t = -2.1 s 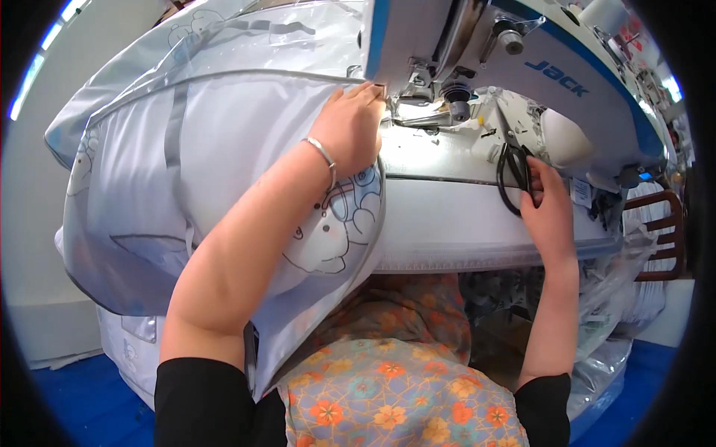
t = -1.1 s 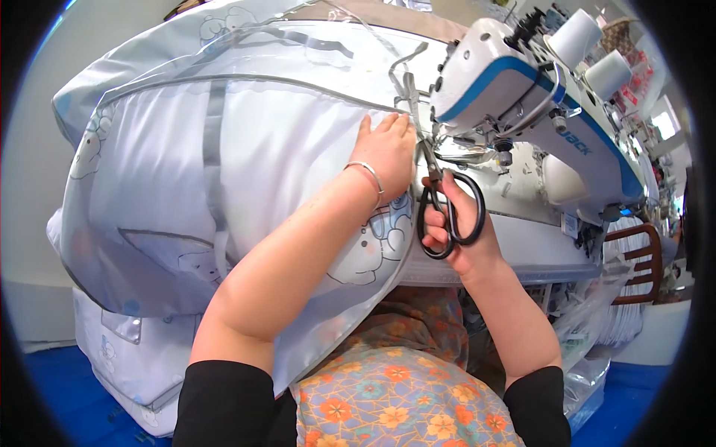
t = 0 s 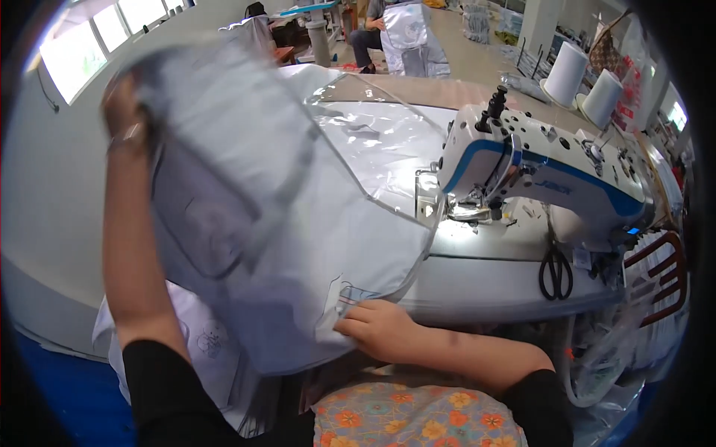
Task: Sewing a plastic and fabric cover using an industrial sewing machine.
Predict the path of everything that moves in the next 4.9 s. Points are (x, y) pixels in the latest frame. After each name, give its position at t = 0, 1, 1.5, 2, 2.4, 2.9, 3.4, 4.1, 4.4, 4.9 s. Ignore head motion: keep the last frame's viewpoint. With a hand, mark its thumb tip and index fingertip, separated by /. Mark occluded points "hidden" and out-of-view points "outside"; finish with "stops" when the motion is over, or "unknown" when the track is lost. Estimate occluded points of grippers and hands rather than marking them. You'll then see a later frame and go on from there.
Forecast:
printed fabric cover with clear pocket: hidden (194, 350) (178, 358) (168, 278) (275, 255) (281, 240) (301, 233) (271, 272) stops
clear plastic sheet: hidden hidden hidden hidden hidden (559, 441) (542, 446) (615, 382) (86, 195) (262, 268)
left hand: (133, 93)/(130, 78) (249, 333)/(233, 322) (190, 320)/(192, 320) (243, 126)/(236, 107) (415, 201)/(401, 179) (369, 182)/(366, 170) (357, 172)/(355, 158) (631, 376)/(667, 231) (137, 207)/(141, 193) (161, 295)/(162, 284)
right hand: (353, 335)/(336, 326) (406, 315)/(381, 291) (412, 317)/(393, 290) (326, 321)/(324, 278) (516, 339)/(518, 327) outside (537, 438)/(536, 438) unknown

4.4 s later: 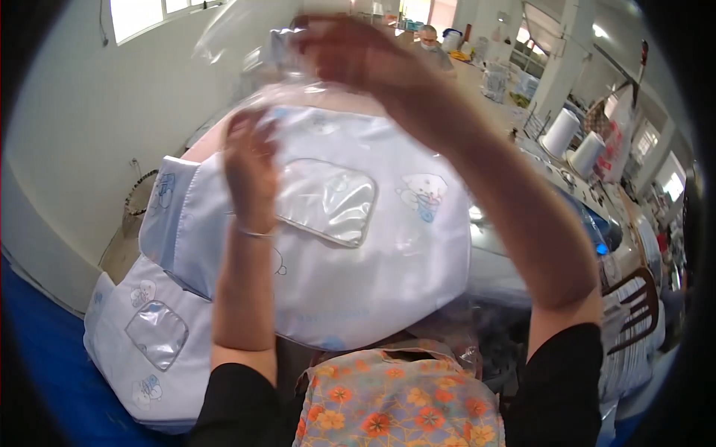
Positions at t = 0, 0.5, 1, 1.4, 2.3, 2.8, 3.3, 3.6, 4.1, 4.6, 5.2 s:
printed fabric cover with clear pocket: (330, 223) (330, 223) (330, 223) (330, 223) (330, 223) (330, 223) (330, 223) (330, 223) (342, 215) (361, 182) (355, 212)
clear plastic sheet: (308, 73) (321, 218) (308, 220) (327, 229) (317, 267) (319, 216) (421, 181) (327, 248) (338, 233) (350, 193) (342, 223)
left hand: (250, 125)/(256, 117) (185, 240)/(188, 231) (132, 181)/(136, 165) (144, 211)/(150, 209) (166, 171)/(182, 177) (139, 56)/(166, 46) (122, 71)/(134, 67) (184, 209)/(185, 211) (384, 193)/(379, 177) (416, 142)/(410, 139) (401, 169)/(395, 169)
right hand: (329, 87)/(308, 53) (424, 250)/(436, 217) (423, 249)/(439, 215) (417, 217)/(422, 207) (432, 291)/(422, 274) (451, 231)/(441, 220) (580, 264)/(554, 230) (415, 316)/(398, 312) (417, 252)/(414, 228) (420, 256)/(412, 228) (436, 228)/(439, 198)

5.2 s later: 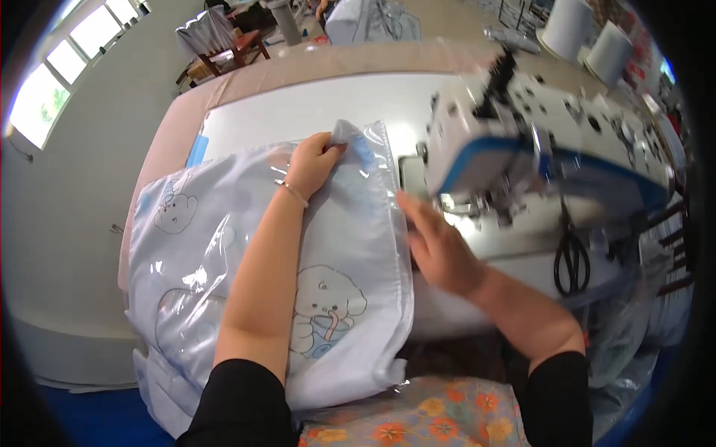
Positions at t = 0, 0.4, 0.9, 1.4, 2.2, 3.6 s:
printed fabric cover with clear pocket: (268, 274) (272, 329) (280, 327) (282, 327) (291, 339) (276, 325)
clear plastic sheet: (268, 279) (275, 345) (292, 347) (294, 346) (305, 359) (278, 343)
left hand: (338, 150)/(333, 150) (387, 206)/(385, 197) (405, 197)/(398, 196) (412, 196)/(407, 187) (438, 240)/(437, 218) (425, 221)/(431, 203)
right hand: (403, 245)/(395, 200) (371, 310)/(359, 291) (428, 307)/(415, 299) (426, 309)/(417, 300) (451, 333)/(438, 328) (443, 359)/(439, 354)

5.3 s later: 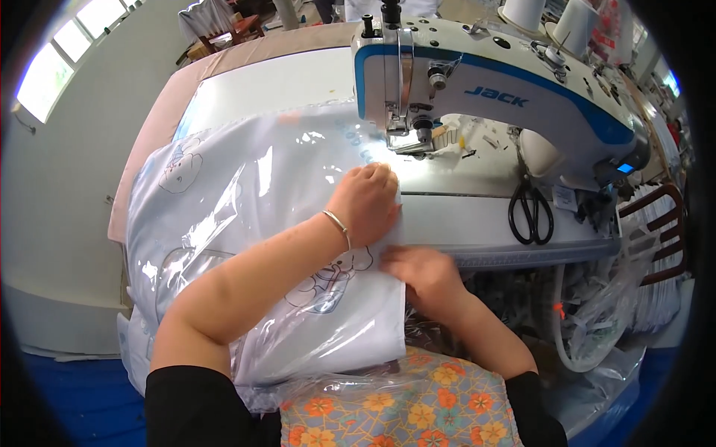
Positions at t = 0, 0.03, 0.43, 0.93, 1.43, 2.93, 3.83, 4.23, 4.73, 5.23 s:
printed fabric cover with clear pocket: (257, 229) (257, 229) (258, 215) (257, 210) (254, 211) (293, 208) (256, 200) (259, 195) (261, 197) (265, 194)
clear plastic sheet: (263, 240) (263, 240) (263, 226) (262, 221) (259, 221) (298, 222) (265, 212) (268, 206) (270, 207) (270, 200)
short gray fabric strap: hidden hidden hidden hidden hidden (572, 290) (388, 177) (367, 166) (343, 154) (342, 141)
left hand: (391, 202)/(393, 178) (391, 200)/(392, 176) (390, 213)/(388, 183) (396, 217)/(395, 186) (401, 218)/(393, 184) (356, 224)/(363, 218) (362, 196)/(367, 195) (389, 174)/(387, 168) (384, 201)/(390, 172) (382, 186)/(389, 161)
right hand: (397, 277)/(387, 266) (398, 278)/(387, 267) (398, 265)/(389, 249) (399, 265)/(384, 243) (390, 280)/(372, 258) (572, 277)/(575, 279) (377, 242)/(375, 200) (345, 217)/(341, 187) (377, 271)/(363, 250) (396, 261)/(381, 248)

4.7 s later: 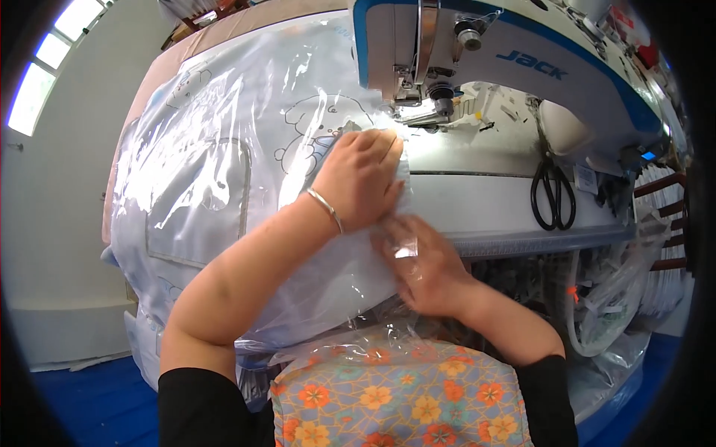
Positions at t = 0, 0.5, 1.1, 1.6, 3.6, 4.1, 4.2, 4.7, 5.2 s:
printed fabric cover with clear pocket: (252, 184) (257, 181) (258, 163) (243, 160) (260, 179) (253, 186) (258, 183) (263, 170) (272, 176)
clear plastic sheet: (263, 196) (262, 187) (264, 169) (250, 172) (266, 184) (260, 191) (264, 188) (268, 170) (277, 170)
short gray fabric strap: (345, 131) (342, 114) (317, 63) stops
left hand: (394, 181)/(399, 147) (390, 163)/(398, 134) (364, 161)/(361, 129) (335, 139)/(344, 104) (386, 275)/(391, 213) (372, 235)/(377, 226) (374, 230)/(380, 220) (387, 178)/(388, 156) (385, 214)/(402, 161)
right hand: (389, 261)/(372, 238) (409, 248)/(392, 235) (423, 179)/(413, 162) (307, 235)/(287, 211) (363, 297)/(351, 291) (345, 323)/(337, 308) (348, 319)/(340, 307) (368, 284)/(357, 274) (391, 295)/(373, 286)

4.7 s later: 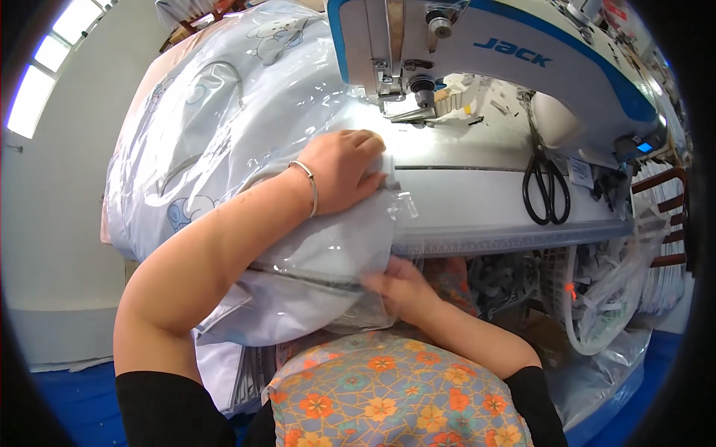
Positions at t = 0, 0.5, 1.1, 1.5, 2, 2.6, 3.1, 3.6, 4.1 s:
printed fabric cover with clear pocket: (252, 168) (260, 173) (246, 188) (246, 191) (234, 209) (230, 196) (238, 193) (234, 200) (244, 195)
clear plastic sheet: (257, 168) (266, 168) (258, 169) (259, 167) (247, 175) (244, 159) (244, 203) (241, 195) (250, 190)
left hand: (375, 175)/(376, 153) (373, 210)/(390, 157) (353, 248)/(348, 216) (342, 297)/(353, 257) (308, 345)/(324, 329) (301, 196)/(298, 172) (246, 417)/(249, 416) (363, 196)/(364, 165) (381, 193)/(376, 150)
right hand: (358, 280)/(347, 271) (379, 291)/(362, 282) (365, 297)/(353, 283) (401, 277)/(407, 243) (430, 234)/(423, 241) (419, 228)/(401, 206) (372, 252)/(354, 254) (388, 280)/(374, 264) (370, 283)/(364, 265)

